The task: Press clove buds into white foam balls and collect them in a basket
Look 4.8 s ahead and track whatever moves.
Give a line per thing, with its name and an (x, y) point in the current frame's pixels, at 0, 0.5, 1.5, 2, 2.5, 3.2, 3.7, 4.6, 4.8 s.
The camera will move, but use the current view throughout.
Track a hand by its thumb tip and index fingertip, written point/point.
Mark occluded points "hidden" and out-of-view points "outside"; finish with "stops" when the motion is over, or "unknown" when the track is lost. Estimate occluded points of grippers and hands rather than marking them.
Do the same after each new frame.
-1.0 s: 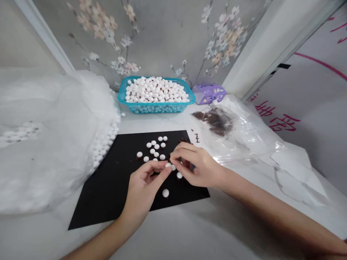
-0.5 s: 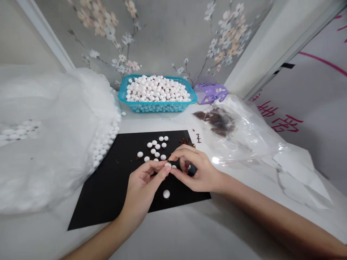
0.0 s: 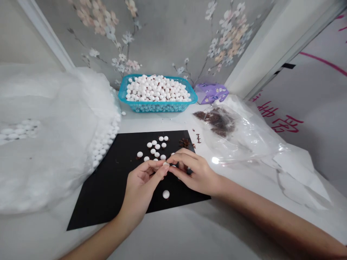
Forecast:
white foam ball: (165, 165) (161, 159) (146, 136) hidden hidden hidden hidden hidden hidden
white foam ball: hidden hidden hidden (172, 166) (169, 165) (170, 165) (168, 162) stops
brown clove bud: hidden hidden hidden hidden hidden (192, 143) (168, 153) (167, 158) hidden
left hand: (168, 166)/(167, 164) (162, 163)/(161, 162) (154, 162)/(152, 153) (174, 171)/(174, 165) (170, 167)/(170, 163) (171, 167)/(171, 164) (168, 165)/(168, 159) (167, 165)/(164, 160) (166, 163)/(165, 161)
right hand: (172, 169)/(167, 164) (172, 159)/(164, 154) (146, 139)/(144, 136) (179, 169)/(172, 163) (197, 147)/(192, 148) (196, 143)/(192, 145) (172, 153)/(171, 155) (172, 161)/(169, 161) (170, 167)/(168, 159)

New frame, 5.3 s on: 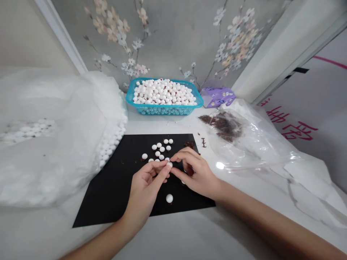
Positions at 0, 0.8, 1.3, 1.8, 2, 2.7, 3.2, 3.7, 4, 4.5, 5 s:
white foam ball: (191, 171) (191, 171) (191, 171) (191, 171) (191, 171) (191, 171) (190, 170) (189, 168) (189, 170) (183, 172) (179, 170)
left hand: (171, 167)/(170, 163) (172, 168)/(171, 165) (171, 168)/(170, 166) (173, 168)/(172, 166) (173, 173)/(174, 174) (171, 171)/(171, 173) (171, 170)/(171, 173) (170, 170)/(171, 174) (178, 201)/(176, 182) (177, 196)/(173, 188) (176, 195)/(171, 190)
right hand: (173, 169)/(172, 163) (173, 170)/(170, 165) (173, 170)/(170, 166) (175, 171)/(172, 161) (184, 165)/(185, 144) (195, 172)/(192, 165) (191, 175)/(190, 171) (192, 171)/(189, 170) (191, 173)/(189, 170) (185, 187)/(186, 174) (186, 182)/(183, 176)

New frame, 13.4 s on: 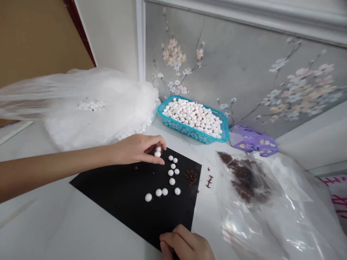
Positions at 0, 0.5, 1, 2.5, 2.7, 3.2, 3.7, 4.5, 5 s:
handful of white foam balls: (172, 175) (172, 175) (172, 175) (172, 175) (170, 178) (169, 185) (167, 189) (172, 191) (177, 188)
left hand: (162, 163)/(162, 151) (177, 105)/(177, 95) (173, 180)/(181, 159) (170, 198)/(180, 177) (173, 194)/(181, 180) (165, 216)/(187, 185) (159, 223)/(185, 185) (177, 199)/(185, 190) (183, 191)/(183, 186)

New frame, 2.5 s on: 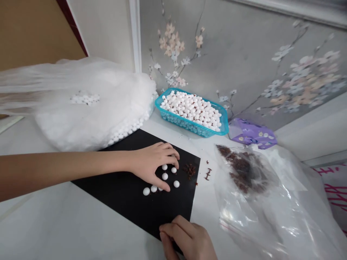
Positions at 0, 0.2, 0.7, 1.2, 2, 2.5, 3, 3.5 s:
handful of white foam balls: (167, 175) (168, 172) (167, 178) (166, 183) (170, 184) (176, 181) (182, 187) (182, 183)
left hand: (168, 191)/(178, 171) (171, 187)/(179, 173) (164, 209)/(185, 178) (158, 215)/(183, 178) (176, 191)/(183, 183) (181, 184)/(181, 179) (182, 191)/(182, 183) (183, 186)/(181, 180)

